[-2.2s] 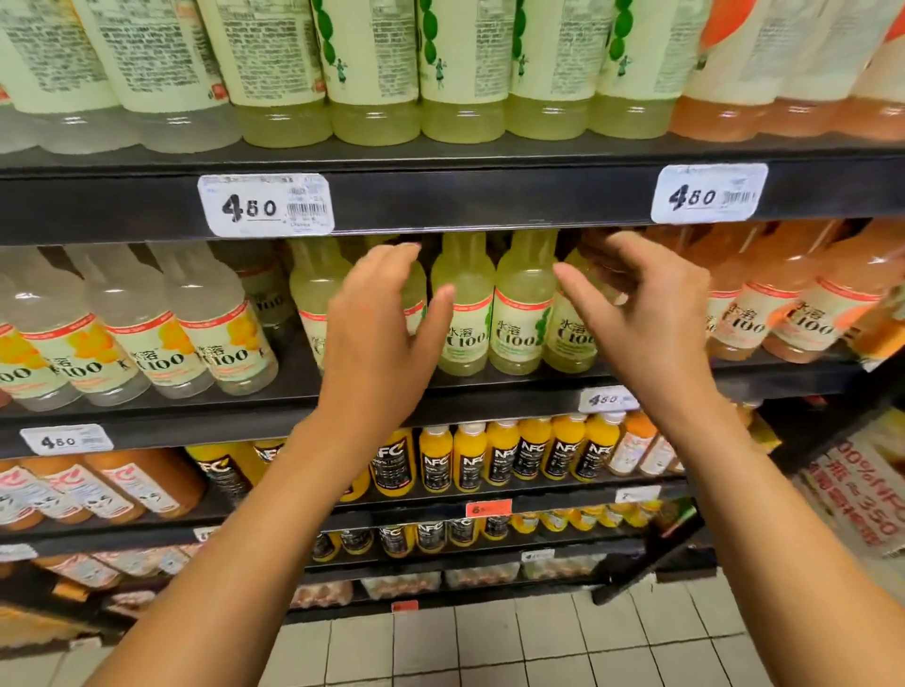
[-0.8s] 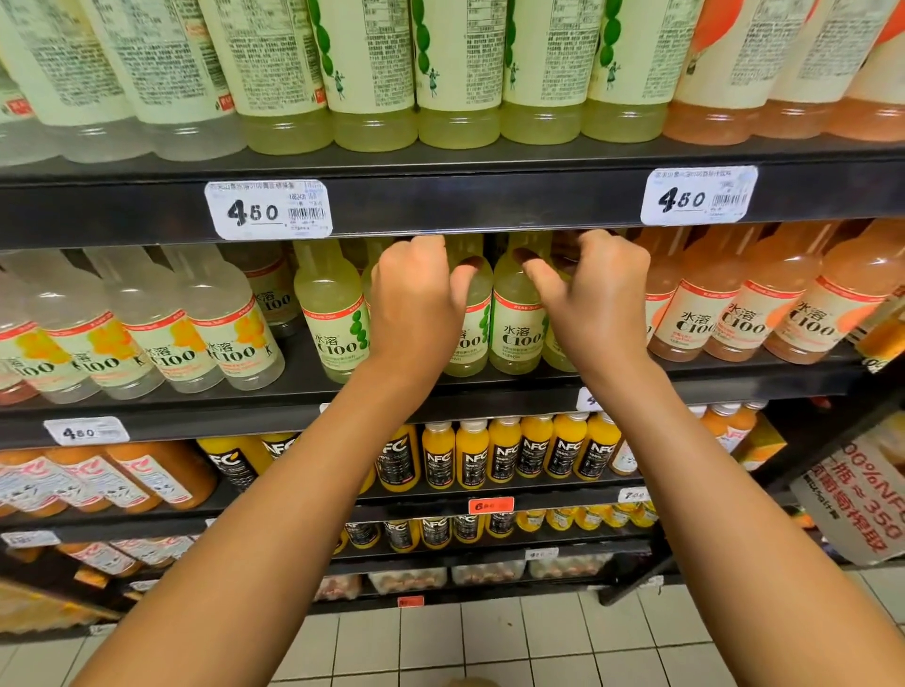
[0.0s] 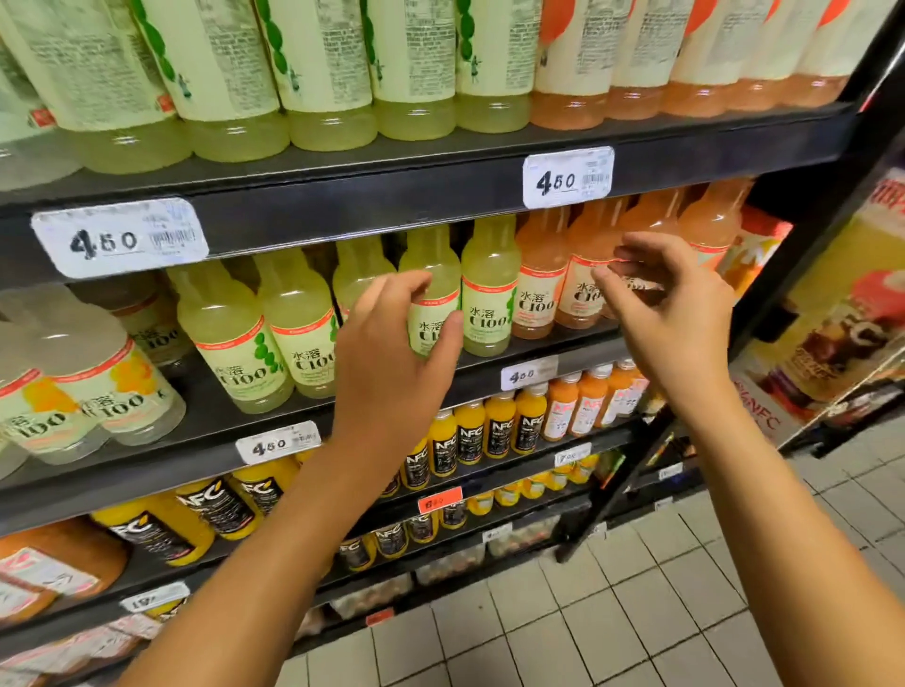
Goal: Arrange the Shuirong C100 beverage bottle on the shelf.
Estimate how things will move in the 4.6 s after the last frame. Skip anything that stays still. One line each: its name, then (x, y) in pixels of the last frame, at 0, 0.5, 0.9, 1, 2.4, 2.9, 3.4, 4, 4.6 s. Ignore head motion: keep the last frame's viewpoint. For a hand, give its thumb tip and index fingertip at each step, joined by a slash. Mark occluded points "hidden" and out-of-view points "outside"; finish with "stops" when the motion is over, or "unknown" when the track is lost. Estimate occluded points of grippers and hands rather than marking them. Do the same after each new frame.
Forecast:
green C100 bottle: (489, 288) (521, 281) (527, 286) (524, 287) (522, 289) (550, 279) stops
orange C100 bottle: (539, 276) (589, 275) (585, 276) (580, 277) (586, 275) (633, 245) stops
orange C100 bottle: (585, 269) (585, 269) (585, 269) (585, 269) (585, 269) (585, 269) (585, 269) (619, 267) (621, 267)
orange C100 bottle: (648, 227) (648, 227) (648, 227) (648, 227) (648, 227) (648, 227) (648, 227) (652, 258) (659, 257)
left hand: (457, 310)/(432, 274) (514, 260)/(487, 253) (505, 233)/(492, 248) (498, 234)/(487, 249) (505, 239)/(487, 260) (540, 253)/(503, 232) (646, 227)/(624, 227) (613, 213)/(610, 231) (619, 213)/(609, 228)
right hand: (599, 264)/(625, 235) (563, 225)/(594, 230) (552, 228)/(585, 233) (549, 228)/(581, 234) (558, 227)/(581, 234) (654, 224)/(663, 196) (701, 197)/(707, 195) (667, 208)/(682, 216) (671, 206)/(683, 207)

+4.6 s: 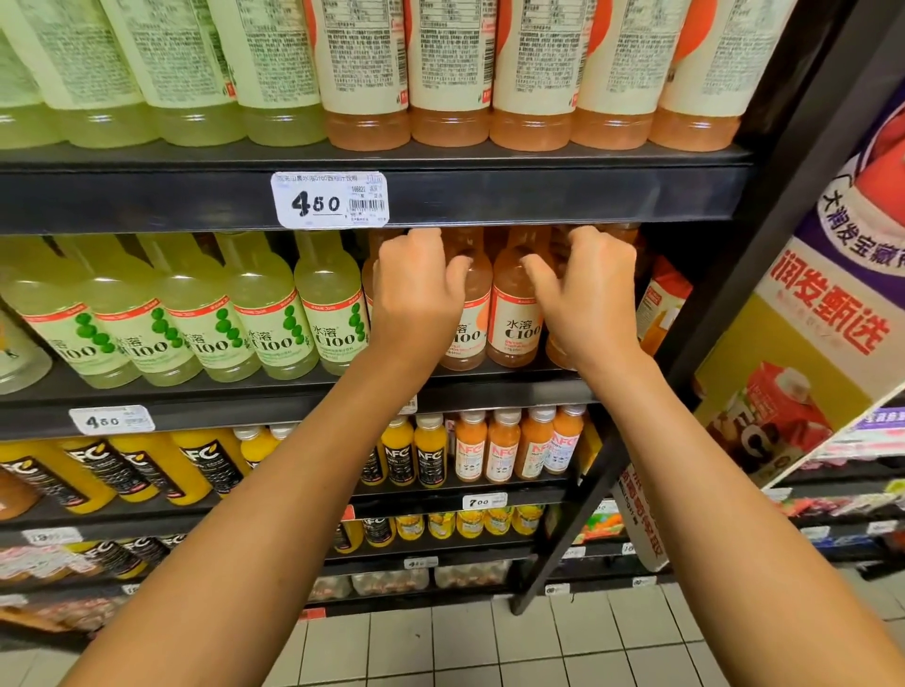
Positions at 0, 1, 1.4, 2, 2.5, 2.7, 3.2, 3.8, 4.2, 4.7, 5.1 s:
orange C100 bottle: (559, 344) (586, 305) stops
orange C100 bottle: (361, 62) (361, 62) (361, 62) (361, 62) (361, 62) (361, 62) (363, 8) (360, 6) (356, 3) stops
orange C100 bottle: (537, 64) (537, 64) (537, 64) (537, 64) (537, 64) (537, 64) (547, 21) (546, 19) (545, 3) outside (548, 7)
left hand: (461, 247)/(443, 262) (461, 248)/(439, 266) (461, 249)/(437, 268) (466, 265)/(442, 269) (428, 124)/(406, 97) outside outside outside outside outside outside
right hand: (528, 247)/(551, 251) (602, 247)/(632, 239) (595, 250)/(607, 234) (607, 251)/(620, 231) (651, 122)/(675, 69) outside outside outside outside outside outside

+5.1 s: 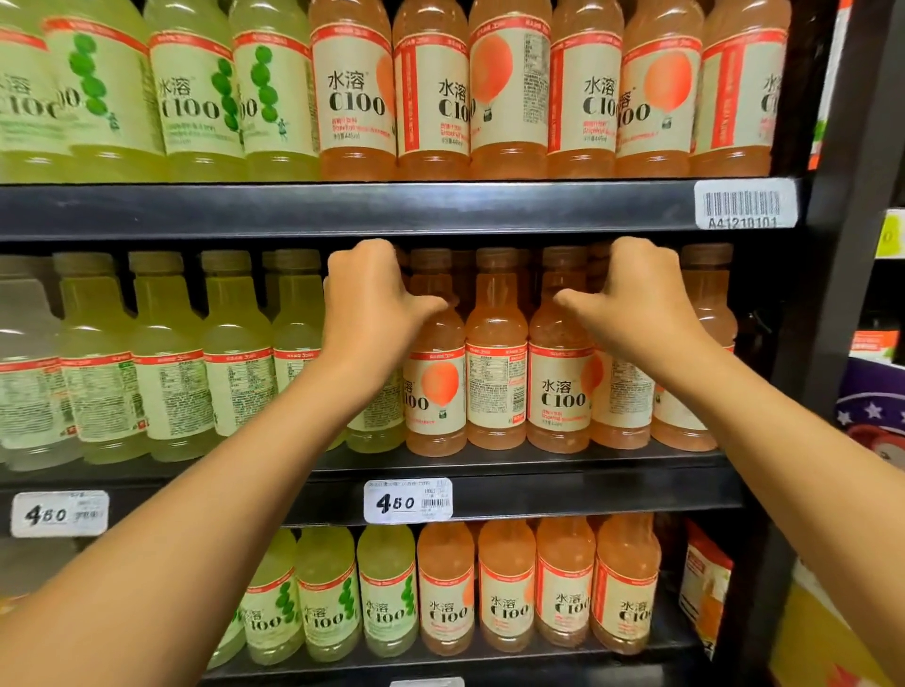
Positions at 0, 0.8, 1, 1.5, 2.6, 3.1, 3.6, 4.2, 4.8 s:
orange C100 bottle: (434, 363) (434, 364) (435, 364) (433, 360) (444, 417) stops
orange C100 bottle: (622, 394) (622, 394) (622, 394) (622, 394) (633, 358) stops
left hand: (452, 292)/(400, 299) (462, 294)/(410, 297) (456, 288)/(406, 301) (450, 293)/(400, 299) (533, 286)/(491, 288) (525, 291)/(486, 287) (521, 288)/(482, 277) (540, 289)/(480, 280) (538, 295)/(486, 280)
right hand: (552, 287)/(591, 287) (553, 292)/(598, 300) (550, 286)/(597, 298) (551, 287)/(592, 293) (623, 285)/(665, 289) (627, 279)/(660, 282) stops

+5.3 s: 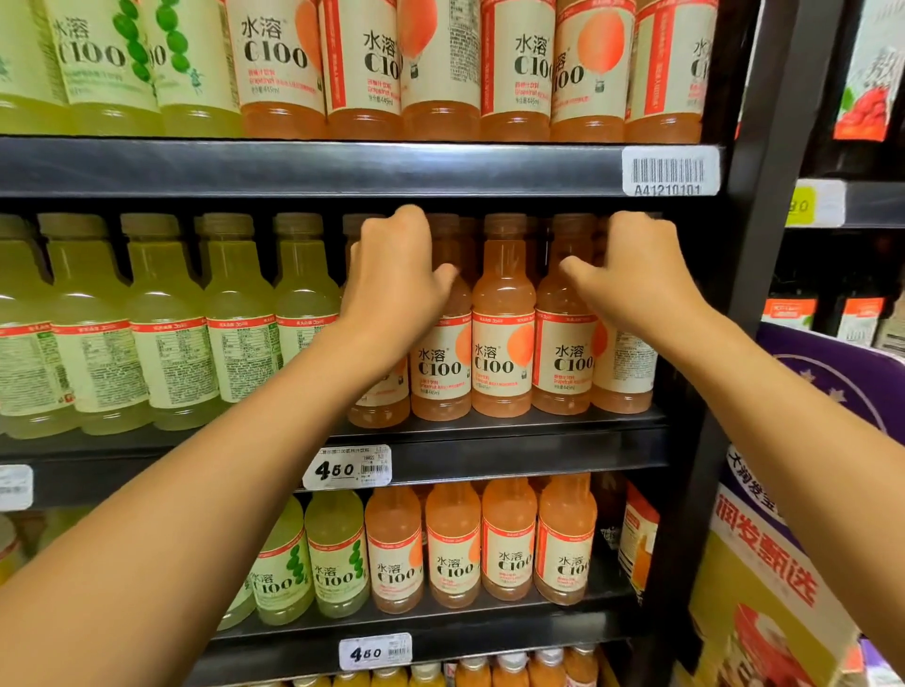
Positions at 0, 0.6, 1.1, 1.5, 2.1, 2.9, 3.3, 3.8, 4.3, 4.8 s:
orange C100 bottle: (382, 388) (382, 388) (374, 335) stops
orange C100 bottle: (441, 333) (437, 325) (437, 325) (437, 325) (437, 325) (440, 332) (435, 335) (438, 308) stops
orange C100 bottle: (564, 326) (564, 322) (564, 322) (564, 322) (564, 322) (564, 322) (564, 322) (564, 322) (568, 354) (567, 348)
orange C100 bottle: (625, 357) (625, 357) (625, 357) (625, 357) (625, 357) (626, 338) stops
left hand: (458, 256)/(421, 245) (396, 246)/(373, 226) (390, 265)/(344, 260) (403, 271)/(336, 268) (416, 252)/(376, 238) (451, 252)/(412, 252) (434, 256)/(410, 261) (448, 258)/(420, 246) (589, 278)/(569, 249) (582, 262)/(573, 235)
right hand: (562, 255)/(595, 263) (512, 258)/(554, 234) (484, 262)/(523, 245) (495, 260)/(530, 264) (583, 230)/(599, 217) (634, 262)/(643, 252) (609, 269)/(639, 258) (610, 265)/(636, 260) (625, 266)/(637, 256) (627, 268)/(637, 255)

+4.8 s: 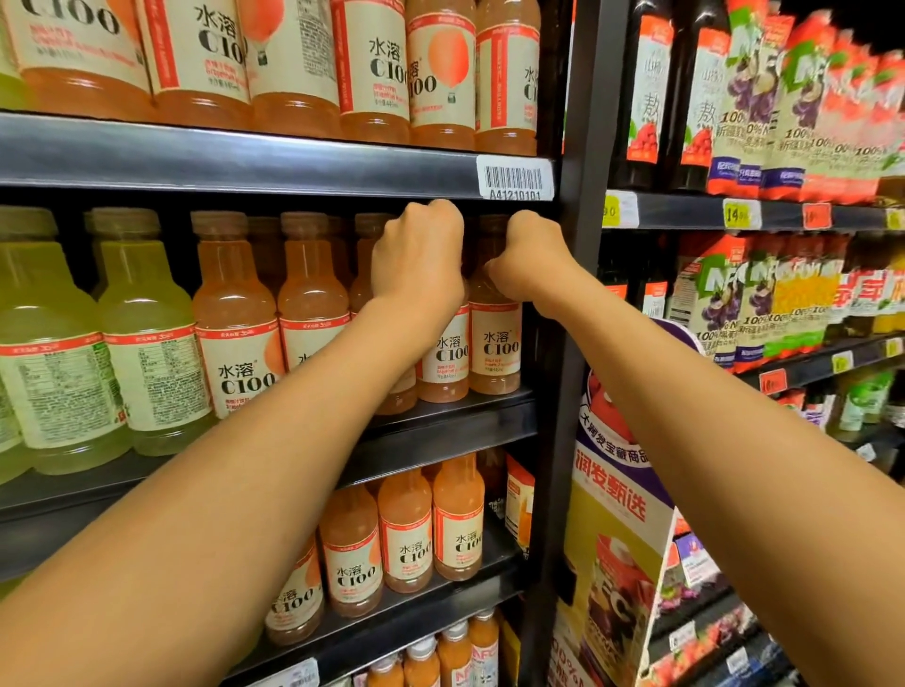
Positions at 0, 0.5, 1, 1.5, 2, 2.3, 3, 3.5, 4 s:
orange C100 bottle: (445, 340) (446, 341) (448, 349) (369, 311) stops
orange C100 bottle: (495, 323) (496, 321) (496, 328) (488, 303) stops
green C100 bottle: (151, 344) (151, 344) (151, 344) (151, 344) (151, 344) (136, 362) (141, 345) (130, 343) (131, 344)
green C100 bottle: (51, 354) (51, 354) (51, 354) (51, 354) (51, 354) outside outside outside outside
left hand: (451, 259)/(441, 234) (450, 255)/(439, 236) (467, 252)/(442, 232) (185, 288)/(154, 272) outside (2, 263)/outside (18, 267)/outside (24, 260)/outside (51, 275)/outside
right hand: (490, 264)/(497, 252) (492, 266)/(496, 257) (489, 259)/(508, 243) (354, 284)/(373, 243) (82, 264)/(144, 246) (77, 261)/(129, 238) (111, 256)/(163, 265) (124, 258)/(145, 274) (134, 261)/(150, 274)

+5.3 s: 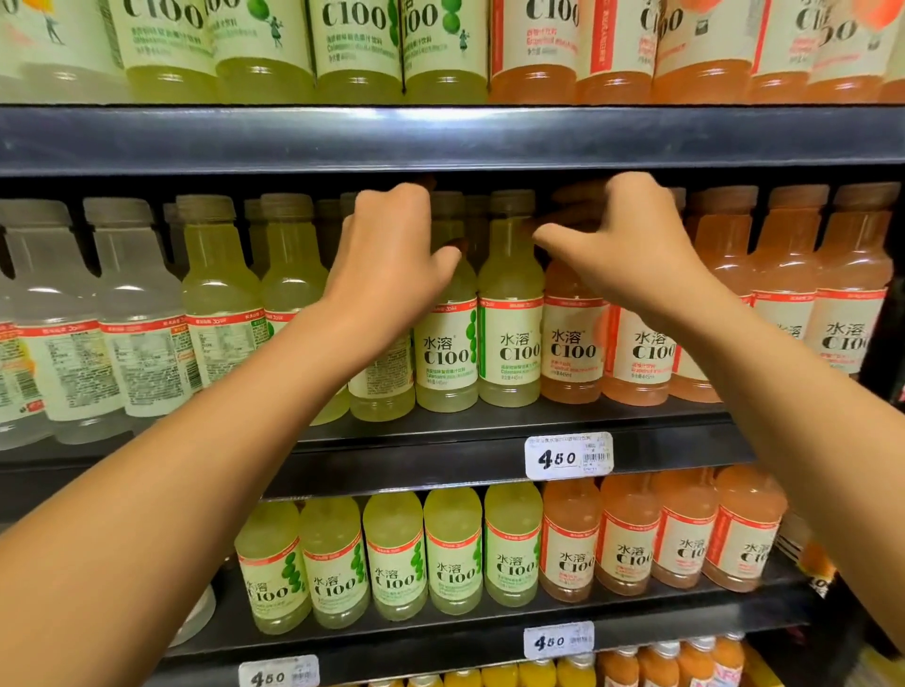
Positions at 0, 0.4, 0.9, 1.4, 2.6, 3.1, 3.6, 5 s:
orange C100 bottle: (573, 314) (579, 312) (579, 309) (582, 311) (468, 287) stops
green C100 bottle: (447, 319) (458, 317) (454, 318) (454, 318) (322, 363) stops
green C100 bottle: (382, 371) (382, 371) (382, 371) (382, 371) (382, 371) (376, 324) stops
green C100 bottle: (294, 280) (294, 280) (294, 280) (294, 280) (294, 280) (293, 341) (294, 326) (305, 321)
left hand: (451, 239)/(421, 246) (447, 235)/(419, 250) (444, 239)/(420, 246) (444, 244)/(419, 243) (331, 221)/(312, 209) (298, 237)/(258, 225) (296, 235)/(247, 240) (298, 248)/(264, 244)
right hand: (534, 225)/(558, 240) (570, 223)/(618, 231) (598, 239)/(630, 248) (560, 242)/(619, 236) (460, 243)/(501, 207) (346, 249)/(385, 216) (345, 242)/(382, 247) (343, 236)/(386, 249)

